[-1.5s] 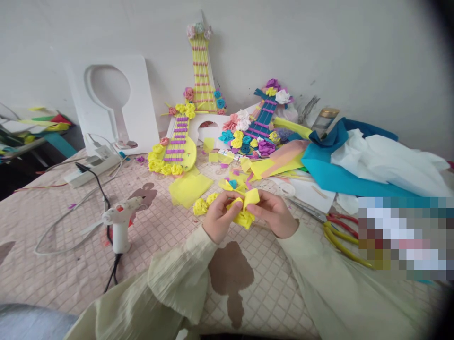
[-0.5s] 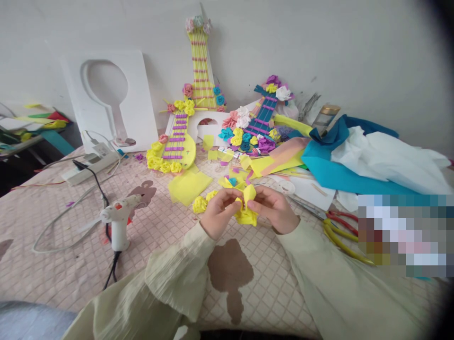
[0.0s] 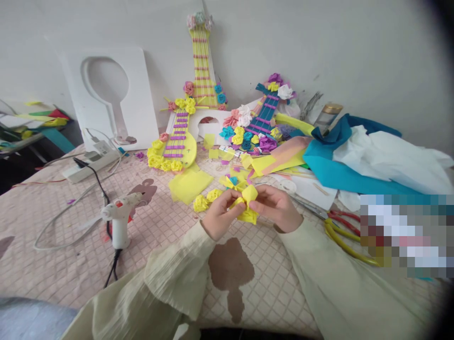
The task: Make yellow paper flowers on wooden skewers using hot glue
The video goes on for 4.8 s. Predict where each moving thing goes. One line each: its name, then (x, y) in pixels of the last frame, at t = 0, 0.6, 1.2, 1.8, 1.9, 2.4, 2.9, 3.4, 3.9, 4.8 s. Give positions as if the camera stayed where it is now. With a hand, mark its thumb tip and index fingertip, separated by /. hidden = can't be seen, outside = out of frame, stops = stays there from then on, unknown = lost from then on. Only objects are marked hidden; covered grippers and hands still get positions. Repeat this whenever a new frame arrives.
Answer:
left hand: (249, 205)/(244, 203) (244, 210)/(244, 206) (243, 210)/(241, 202) (242, 202)/(242, 193) (243, 203)/(242, 194) (250, 208)/(245, 200) (244, 208)/(242, 196) (242, 205)/(240, 199) (245, 202)/(242, 202) (242, 199)/(237, 194)
right hand: (250, 205)/(250, 198) (249, 204)/(247, 200) (253, 202)/(250, 199) (250, 204)/(246, 196) (249, 206)/(246, 197) (247, 204)/(248, 198) (244, 205)/(245, 198) (245, 205)/(244, 195) (246, 204)/(248, 197) (252, 196)/(249, 202)

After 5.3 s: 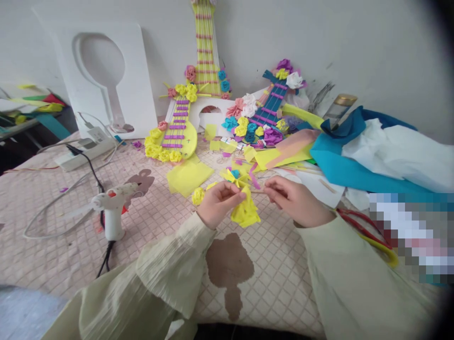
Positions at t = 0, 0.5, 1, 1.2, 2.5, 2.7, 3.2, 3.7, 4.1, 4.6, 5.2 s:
yellow crepe paper flower in progress: (245, 208) (242, 221) (251, 218) (252, 215) (245, 207) (245, 211) stops
thin wooden skewer: (258, 193) (255, 204) (263, 201) (262, 194) (254, 189) (255, 195) (256, 194) (252, 194) (250, 193) (255, 197) (254, 197)
left hand: (248, 195)/(238, 194) (244, 195)/(242, 194) (258, 212)/(252, 205) (259, 211)/(248, 208) (249, 198)/(249, 192) (252, 200)/(253, 191) (249, 199)/(253, 193) (250, 200)/(252, 196) (249, 198)/(251, 195) (249, 201)/(250, 194) (248, 202)/(249, 193)
right hand: (264, 190)/(264, 193) (250, 217)/(245, 208) (254, 210)/(253, 203) (255, 206)/(254, 200) (262, 196)/(251, 190) (258, 197)/(250, 186) (259, 197)/(250, 192) (260, 196)/(248, 197) (259, 198)/(248, 197) (254, 200)/(252, 201) (255, 198)/(253, 202)

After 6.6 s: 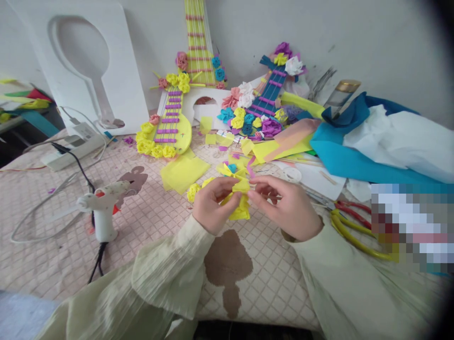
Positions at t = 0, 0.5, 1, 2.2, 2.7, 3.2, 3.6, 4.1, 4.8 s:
left hand: (243, 194)/(239, 183) (243, 193)/(239, 183) (242, 197)/(238, 185) (234, 195)/(239, 181) (242, 195)/(241, 182) (241, 192)/(237, 180) (238, 189)/(237, 179) (242, 198)/(235, 181) (95, 264)/(43, 274)
right hand: (252, 194)/(249, 185) (254, 195)/(251, 187) (250, 197)/(250, 187) (251, 197)/(253, 197) (249, 200)/(253, 198) (252, 196)/(248, 194) (253, 194)/(248, 194) (249, 197)/(246, 196) (248, 202)/(245, 201)

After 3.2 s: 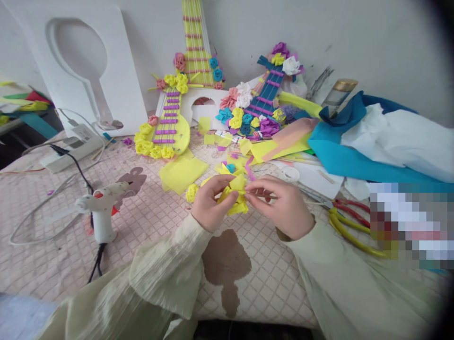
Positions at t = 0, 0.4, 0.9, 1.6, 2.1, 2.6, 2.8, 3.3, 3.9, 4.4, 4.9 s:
yellow crepe paper flower in progress: (238, 195) (239, 197) (235, 194) (232, 204) (230, 204) (232, 201) stops
white hot glue gun: (101, 207) (101, 207) (101, 207) (101, 207) (100, 206) (173, 241) (215, 261) (218, 261) (220, 262) (224, 265) (227, 266)
left hand: (239, 192)/(235, 180) (235, 189)/(235, 179) (240, 197)/(233, 180) (93, 265)/(40, 275) (120, 214)/(116, 219) unknown
right hand: (249, 195)/(246, 194) (250, 193)/(246, 193) (247, 196)/(244, 196) (246, 202)/(243, 200) stops

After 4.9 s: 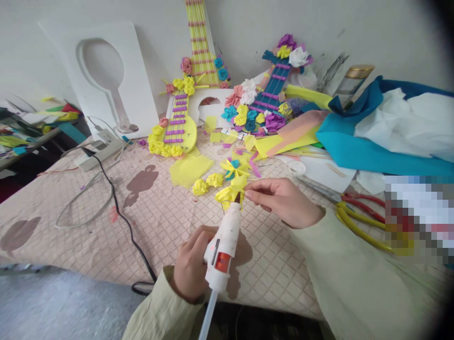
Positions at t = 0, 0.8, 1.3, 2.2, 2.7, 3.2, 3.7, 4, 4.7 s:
white hot glue gun: (224, 246) (225, 245) (224, 244) (220, 250) (126, 209) (122, 200) stops
left hand: (220, 247)/(221, 248) (222, 248)/(222, 246) (222, 250)/(222, 245) (218, 250)/(223, 233) (149, 217)/(150, 213) unknown
right hand: (245, 194)/(242, 194) (245, 194)/(241, 193) (245, 194)/(242, 192) (247, 192)/(244, 191) (248, 190)/(246, 189) (247, 190)/(246, 190) (251, 193)/(246, 192) (253, 188)/(247, 189) (248, 192)/(247, 191)

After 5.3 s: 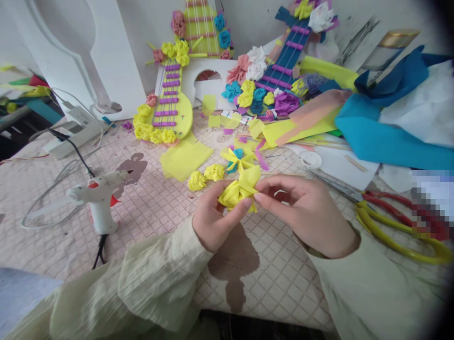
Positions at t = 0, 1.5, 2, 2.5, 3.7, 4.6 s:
yellow crepe paper flower in progress: (240, 190) (243, 191) (243, 191) (243, 193) (239, 200) (240, 201)
left hand: (250, 201)/(244, 191) (234, 184)/(231, 180) (230, 185)/(236, 180) (232, 189)/(234, 183) (238, 188)/(236, 190) (244, 193)/(238, 189)
right hand: (257, 195)/(257, 194) (256, 196)/(257, 195) (256, 195)/(257, 194) (257, 196)/(258, 193) (253, 204)/(250, 204) (253, 202)/(250, 203)

